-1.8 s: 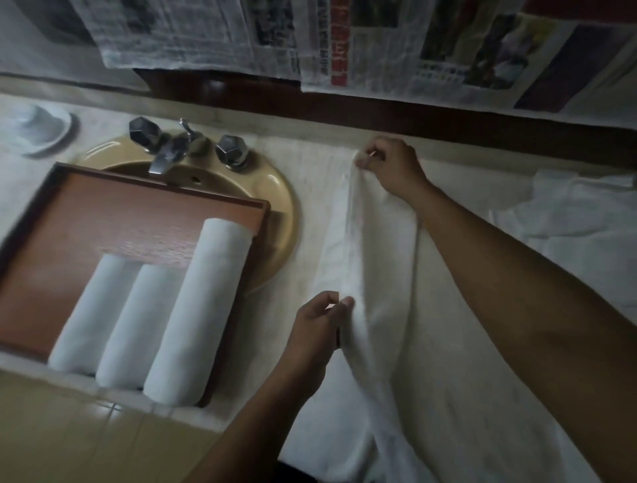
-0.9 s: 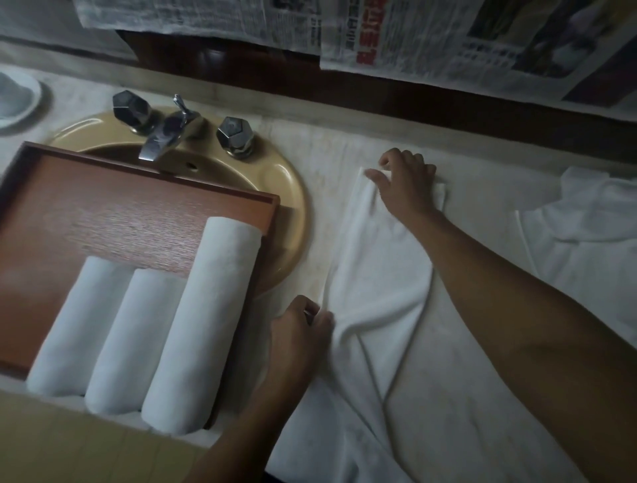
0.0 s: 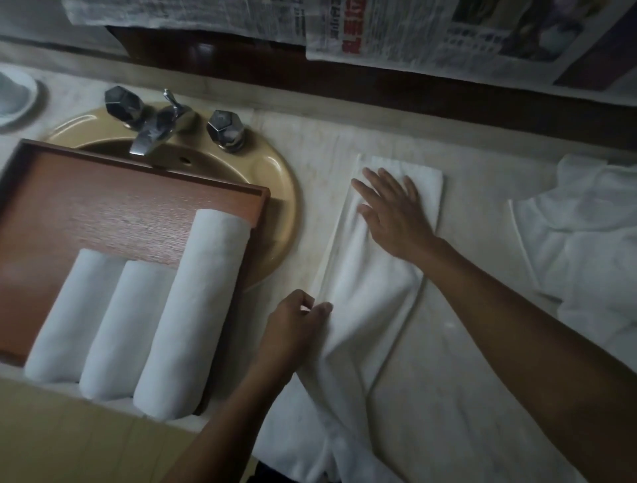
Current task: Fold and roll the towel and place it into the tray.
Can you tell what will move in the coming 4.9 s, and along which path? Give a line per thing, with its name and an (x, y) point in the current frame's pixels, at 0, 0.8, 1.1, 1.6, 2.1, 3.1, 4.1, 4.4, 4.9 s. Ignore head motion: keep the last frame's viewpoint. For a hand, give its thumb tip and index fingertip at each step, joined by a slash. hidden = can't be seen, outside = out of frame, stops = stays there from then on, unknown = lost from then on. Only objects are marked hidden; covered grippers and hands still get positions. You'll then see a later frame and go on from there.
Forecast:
white hand towel: (350, 319) (352, 319) (353, 313) (351, 314) (359, 309) (353, 299) (350, 298) (345, 301) (352, 309)
left hand: (325, 304)/(315, 315) (348, 218)/(341, 230) (341, 223)/(336, 232) (339, 248)/(328, 251) (336, 289)/(317, 301) (324, 312)/(308, 314) (310, 331)/(298, 337) (306, 325)/(298, 337) (308, 425)/(330, 401)
right hand: (363, 206)/(359, 183) (431, 168)/(436, 168) (387, 186)/(389, 161) (375, 191)/(377, 160) (363, 196)/(355, 175) (360, 214)/(354, 192) (344, 227)/(348, 195) (339, 242)/(350, 207) (329, 267)/(341, 225)

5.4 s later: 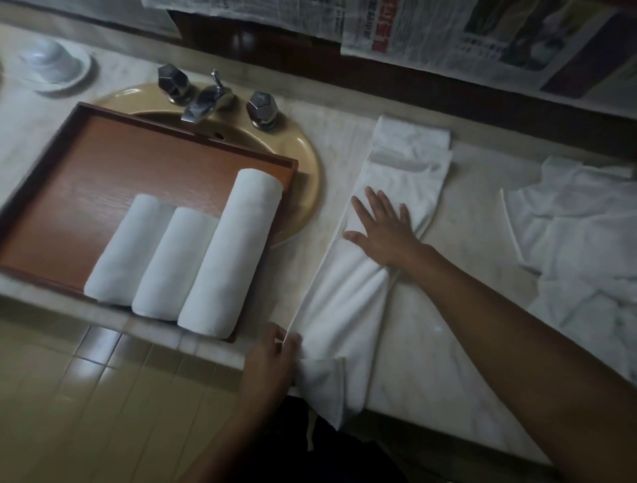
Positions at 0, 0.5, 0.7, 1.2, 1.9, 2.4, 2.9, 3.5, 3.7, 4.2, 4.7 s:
white hand towel: (360, 269) (365, 278) (366, 280) (359, 285) (367, 277) (365, 296) (379, 288) (385, 265) (387, 262) (387, 252) (392, 254)
left hand: (295, 334)/(287, 349) (308, 378)/(320, 369) (312, 392)/(319, 386) (275, 404)/(274, 403) (321, 361)/(332, 328) (327, 365)/(332, 330) (339, 378)/(348, 346) (348, 306)/(341, 270) (359, 323)/(362, 287) (388, 234)/(384, 208) (350, 291)/(343, 257)
right hand: (346, 230)/(357, 197) (333, 276)/(345, 231) (334, 275)/(345, 230) (334, 275)/(344, 230) (350, 438)/(350, 435) (341, 442)/(343, 436) (374, 381)/(391, 351) (407, 317)/(433, 294) (380, 312)/(403, 283) (408, 225)/(420, 206) (404, 318)/(420, 289)

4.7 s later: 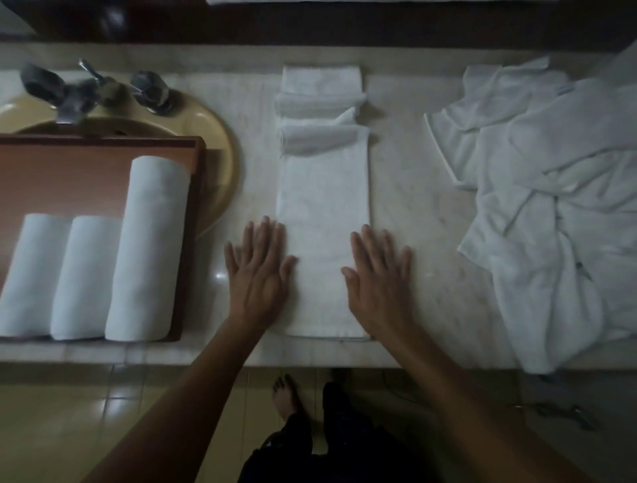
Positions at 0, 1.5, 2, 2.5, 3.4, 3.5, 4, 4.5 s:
white hand towel: (321, 209) (318, 236) stops
left hand: (287, 258)/(274, 226) (276, 347)/(278, 341) (271, 365)/(291, 359) (263, 370)/(285, 357) (274, 332)/(280, 330) (275, 334)/(286, 336) (265, 349)/(284, 334) (273, 334)/(270, 329)
right hand: (349, 270)/(360, 237) (358, 350)/(361, 339) (354, 365)/(335, 356) (353, 362)/(335, 343) (347, 335)/(345, 335) (349, 339)/(341, 335) (363, 351)/(342, 330) (362, 333)/(353, 329)

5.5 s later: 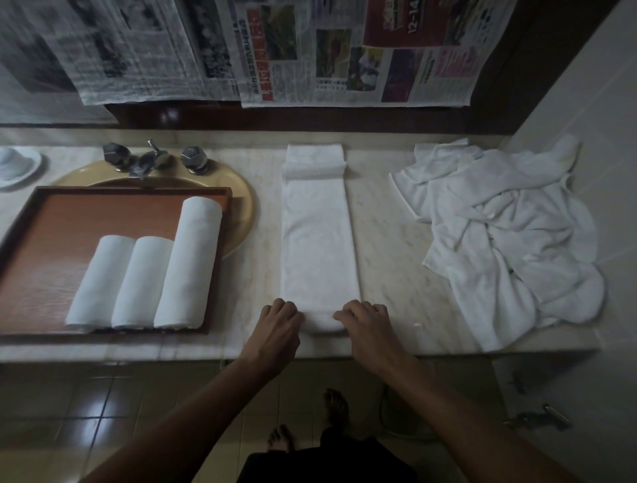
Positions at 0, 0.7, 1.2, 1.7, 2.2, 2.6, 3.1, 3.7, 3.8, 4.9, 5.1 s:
white hand towel: (318, 244) (319, 246) (320, 244) (319, 238) (319, 246) (317, 242) (317, 236) (319, 252) (318, 255) (318, 246) (318, 257)
left hand: (286, 341)/(295, 330) (293, 334)/(295, 324) (292, 317)/(291, 316) (296, 337)/(305, 298) (286, 344)/(296, 326) (291, 318)/(287, 310) (304, 339)/(311, 299) (293, 330)/(296, 309) (293, 334)/(295, 315) (297, 317)/(306, 283) (297, 329)/(303, 301)
right hand: (360, 341)/(337, 319) (354, 331)/(340, 324) (356, 335)/(340, 318) (351, 332)/(337, 300) (349, 336)/(343, 317) (353, 321)/(349, 307) (341, 333)/(335, 297) (345, 326)/(337, 306) (344, 326)/(338, 308) (348, 316)/(327, 282) (338, 323)/(334, 297)

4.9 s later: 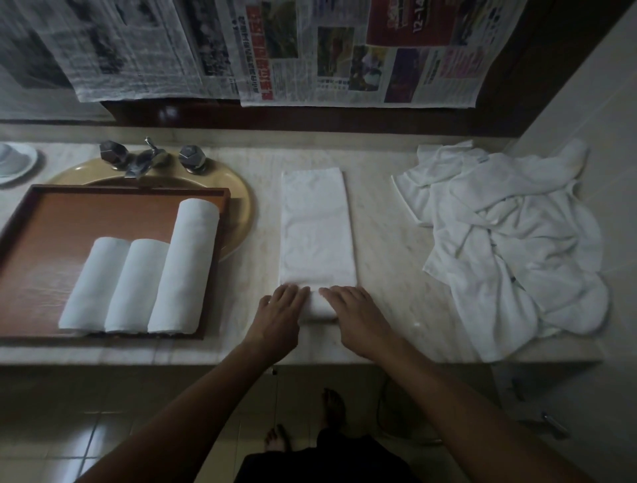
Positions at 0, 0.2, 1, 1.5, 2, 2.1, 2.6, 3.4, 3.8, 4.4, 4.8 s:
white hand towel: (317, 251) (316, 262) (315, 259) (317, 277) (316, 282) (316, 282) (313, 273) (320, 289) (319, 285) (316, 299) (316, 303)
left hand: (293, 323)/(303, 288) (293, 335)/(300, 307) (300, 320)/(297, 292) (304, 327)/(297, 309) (295, 317)/(294, 315) (296, 315)/(295, 314) (287, 343)/(298, 296) (309, 311)/(302, 315) (302, 303)/(290, 287) (310, 333)/(308, 301) (311, 329)/(303, 310)
right hand: (346, 322)/(325, 287) (336, 330)/(331, 303) (342, 334)/(330, 298) (328, 336)/(329, 302) (330, 348)/(324, 323) (336, 359)/(322, 322) (330, 328)/(319, 292) (324, 331)/(322, 313) (332, 341)/(324, 302) (327, 335)/(322, 298) (338, 352)/(324, 313)

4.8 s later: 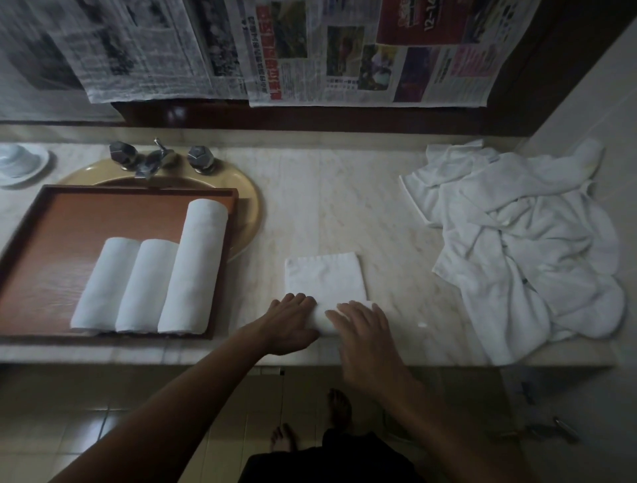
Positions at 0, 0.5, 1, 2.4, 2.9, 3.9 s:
white hand towel: (324, 304) (321, 293) (324, 304) (280, 267) (144, 245) (69, 288)
left hand: (319, 330)/(311, 311) (314, 337)/(314, 292) (317, 317)/(317, 291) (249, 261)/(241, 249) (109, 247)/(111, 240) (37, 287)/(43, 262)
right hand: (347, 353)/(333, 314) (341, 326)/(325, 282) (342, 337)/(330, 294) (315, 250)/(316, 261) (167, 207)/(178, 209) (57, 245)/(79, 244)

